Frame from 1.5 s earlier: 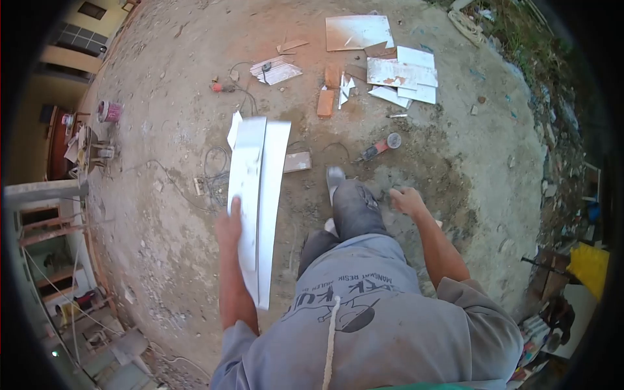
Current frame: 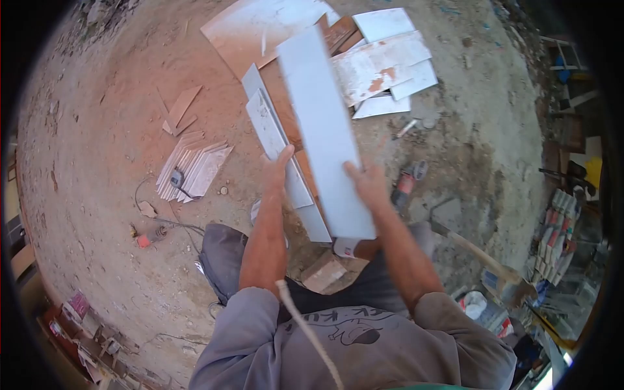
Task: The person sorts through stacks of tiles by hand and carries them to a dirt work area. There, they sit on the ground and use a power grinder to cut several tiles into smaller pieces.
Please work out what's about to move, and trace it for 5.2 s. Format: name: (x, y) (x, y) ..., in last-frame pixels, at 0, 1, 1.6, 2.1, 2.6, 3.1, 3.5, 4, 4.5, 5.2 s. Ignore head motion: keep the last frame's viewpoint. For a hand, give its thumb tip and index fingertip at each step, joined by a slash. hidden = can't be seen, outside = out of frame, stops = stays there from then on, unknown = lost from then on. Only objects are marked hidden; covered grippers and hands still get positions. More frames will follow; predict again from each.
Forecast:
wide long white tile strip: (327, 136) (373, 99) (357, 125) stops
shorter smudged white tile strip: (276, 146) (282, 149) (285, 148) (285, 147) (286, 152) (291, 150) (290, 148) (290, 152) (370, 112) (366, 113)
long white tile strip: (287, 151) (294, 158) (297, 158) (280, 151) (285, 155) (292, 151) (291, 149) (289, 158) stops
left hand: (291, 147)/(278, 150) (296, 144)/(274, 153) (293, 145)/(276, 150) (285, 148)/(280, 150) (286, 156)/(283, 152) (283, 155)/(274, 151) (283, 153)/(278, 149) (279, 154)/(281, 152) (301, 158)/(278, 153) (284, 154)/(275, 151)
right hand: (347, 164)/(352, 160) (378, 113)/(383, 115) (307, 162)/(315, 154) (298, 179)/(314, 154) (297, 182)/(316, 160) (298, 182)/(316, 161) (299, 181)/(313, 162) (302, 180)/(316, 163) (354, 138)/(377, 134) (338, 137)/(357, 128)

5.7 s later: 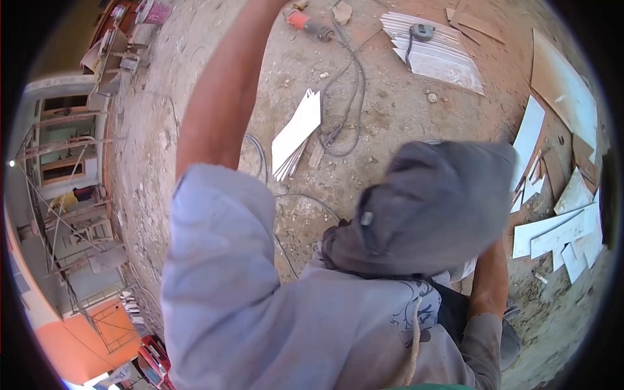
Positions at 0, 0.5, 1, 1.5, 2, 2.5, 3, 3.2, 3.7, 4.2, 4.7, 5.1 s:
long white tile strip: (527, 138) (527, 138) (527, 138) (527, 138) (527, 138) (527, 138) (527, 138) (527, 138) (527, 138) (527, 138) (527, 138) (526, 177)
white parallelogram tile piece: (295, 133) (303, 117) (533, 141) (508, 211) (510, 211) (508, 210) (506, 204) (508, 205) (509, 208) (511, 207) (513, 209) (514, 214)
left hand: outside (309, 139)/(291, 124) (438, 66)/(477, 59) (495, 196)/(506, 216) (489, 199)/(503, 217) (493, 196)/(503, 215) (494, 191)/(504, 210) stops
right hand: (480, 169)/(504, 175) (466, 156)/(487, 159) (531, 207)/(523, 212) (487, 247)/(484, 245) (481, 240)/(481, 238) (476, 241)/(476, 242) (477, 239)/(476, 240) (478, 239)/(477, 240) (477, 237)/(476, 237) (477, 244)/(477, 242) (476, 244)/(477, 240) (478, 237)/(478, 231)

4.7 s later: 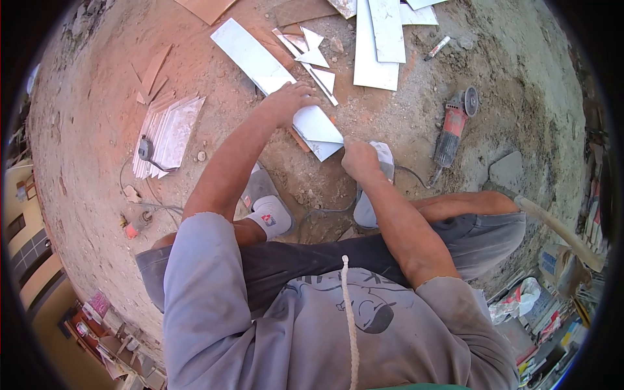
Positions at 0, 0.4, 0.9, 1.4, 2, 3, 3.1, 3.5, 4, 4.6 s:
long white tile strip: (272, 78) (273, 79) (276, 80) (275, 78) (274, 76) (255, 102) (273, 104) (315, 108) (303, 126) (309, 123)
white parallelogram tile piece: (302, 111) (305, 112) (306, 112) (302, 110) (299, 108) (307, 94) (320, 86) (353, 64) (265, 43) (264, 57)
left hand: (286, 117)/(318, 103) (287, 119)/(319, 104) (286, 119)/(320, 104) (289, 115)/(316, 99) (288, 114)/(314, 97) (314, 97)/(308, 77) (326, 93)/(314, 72) (369, 60)/(337, 49) (249, 24)/(249, 28) (242, 50)/(211, 49)
right hand: (350, 151)/(348, 147) (342, 148)/(338, 143) (334, 145)/(335, 145) (332, 136)/(335, 136) (330, 136)/(334, 137) (360, 85)/(366, 74) (371, 66)/(378, 49) (401, 0)/outside (315, 108)/(321, 86) (319, 108)/(313, 100)

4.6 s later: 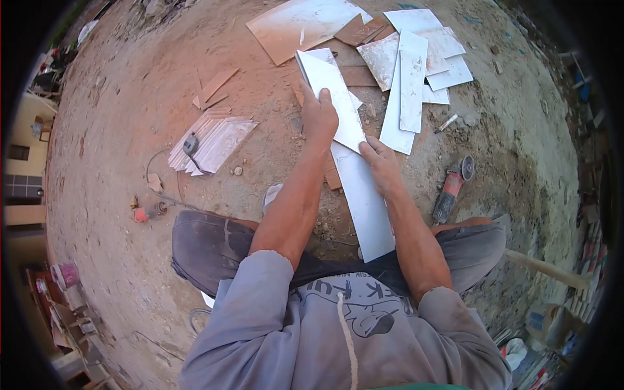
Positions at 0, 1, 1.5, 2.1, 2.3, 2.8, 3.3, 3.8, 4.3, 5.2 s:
long white tile strip: (347, 158) (347, 157) (334, 143) (329, 140) stops
white parallelogram tile piece: (333, 100) (328, 104) (317, 108) (316, 107) (314, 110) (315, 110) (313, 110) (313, 109) (313, 109) (316, 115)
left hand: (323, 90)/(299, 82) (310, 97)/(300, 83) (304, 104)/(295, 97) (303, 105)/(295, 100) (302, 107)/(294, 101) (302, 108)/(297, 102) (303, 109)/(300, 108) (302, 109)/(299, 110) (302, 109)/(300, 110) (304, 112)/(303, 116)
right hand: (361, 144)/(355, 141) (354, 143)/(361, 125) (338, 136)/(345, 125) (333, 134)/(340, 125) (333, 135)/(339, 126) (334, 136)/(341, 126) (328, 138)/(331, 120) (327, 138)/(328, 122) (327, 137)/(328, 121) (298, 90)/(301, 82)

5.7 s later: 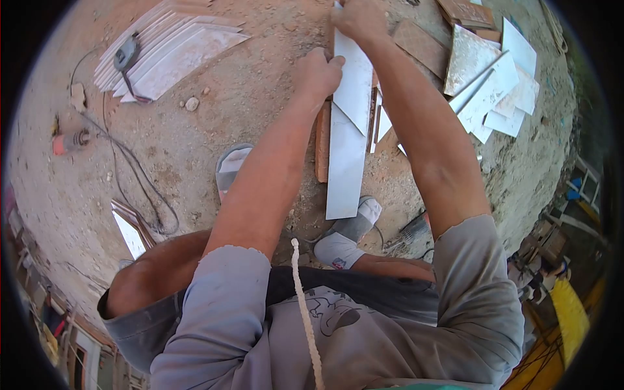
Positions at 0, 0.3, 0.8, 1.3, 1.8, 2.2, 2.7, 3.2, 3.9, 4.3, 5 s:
long white tile strip: (349, 117) (348, 119) (343, 121) (336, 117) (341, 118) (337, 116) (335, 117) (358, 144) (353, 149) stops
white parallelogram tile piece: (353, 78) (350, 71) (344, 71) (337, 68) (344, 67) (337, 66) (335, 66) (359, 76) stops
red and black angle grinder: (417, 226) (417, 226) (417, 226) (417, 226) (417, 226) (438, 223) (433, 215) (460, 214) (508, 204) (505, 272) (484, 266)
left hand: (342, 60)/(330, 61) (342, 60)/(328, 63) (338, 59)/(325, 62) (336, 58)/(321, 61) (339, 58)/(324, 59) (335, 55)/(321, 56) (339, 56)/(321, 59) (372, 107)/(347, 94) (399, 233)/(394, 209) (459, 321)/(454, 271) (442, 319)/(437, 284)
right hand: (338, 9)/(343, 6) (356, 27)/(364, 24) (376, 117)/(371, 109) (383, 142)/(379, 135) (399, 194)/(401, 178) (418, 236)/(419, 233) (420, 215)/(429, 224) (444, 220)/(451, 216) (480, 228)/(504, 214) (486, 293)/(493, 264) (472, 274)/(464, 255)

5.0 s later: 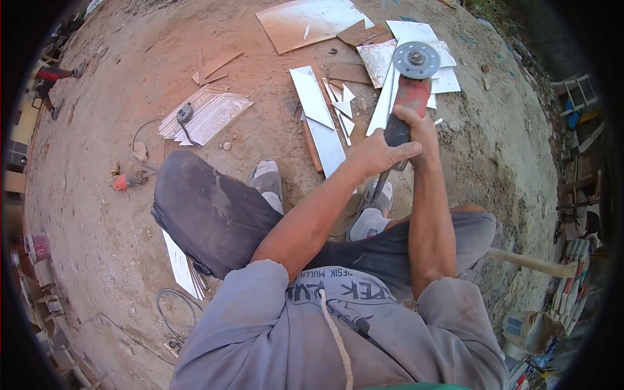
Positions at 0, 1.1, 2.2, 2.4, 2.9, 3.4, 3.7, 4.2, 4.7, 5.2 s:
red and black angle grinder: (409, 102) (393, 117) (387, 108) (391, 99) (381, 94) (367, 89) (356, 81) (339, 73) stops
left hand: (416, 148)/(406, 147) (391, 145)/(393, 150) (383, 150)/(375, 141) (368, 127)/(354, 119) (302, 97)/(294, 106) (308, 101)/(302, 106) (307, 100)/(300, 105) (308, 101)/(297, 103) (306, 101)/(292, 85) (307, 100)/(294, 87)
right hand: (401, 107)/(399, 113) (413, 110)/(388, 103) (373, 106)/(376, 110) (381, 99)/(383, 101) (370, 94)/(373, 95) (359, 90)/(363, 88) (354, 87)/(360, 78) (345, 77)/(346, 65) (348, 76)/(350, 65) (350, 77)/(353, 67)

